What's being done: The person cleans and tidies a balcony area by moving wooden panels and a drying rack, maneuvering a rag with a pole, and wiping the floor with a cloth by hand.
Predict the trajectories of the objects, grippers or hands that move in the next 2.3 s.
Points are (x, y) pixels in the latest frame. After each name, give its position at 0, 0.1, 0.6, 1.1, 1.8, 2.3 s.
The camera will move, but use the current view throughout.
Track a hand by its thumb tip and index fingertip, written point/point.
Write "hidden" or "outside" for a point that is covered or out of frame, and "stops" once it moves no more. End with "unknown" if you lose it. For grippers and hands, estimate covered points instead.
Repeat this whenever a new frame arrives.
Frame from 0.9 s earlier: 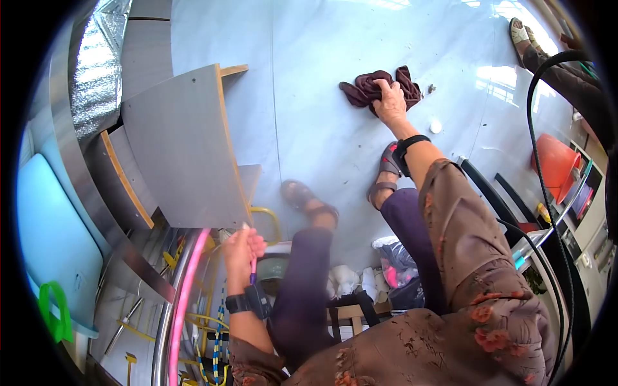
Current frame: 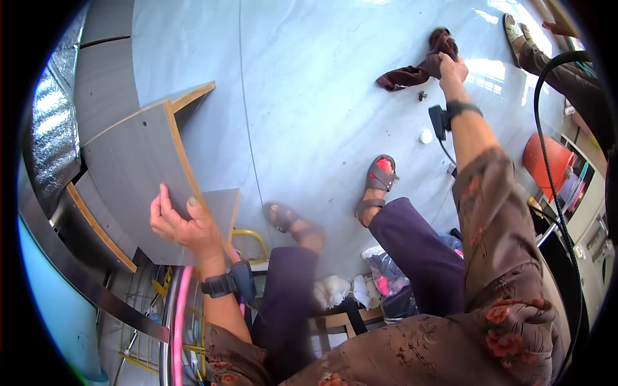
dark brown cloth: (427, 64) (428, 59) (246, 137) (440, 86) (307, 186) (403, 100)
right hand: (439, 52)/(446, 50) (442, 51)/(445, 46) (235, 153)/(222, 142) (443, 87)/(454, 85) (318, 203)/(308, 188) (409, 113)/(417, 98)

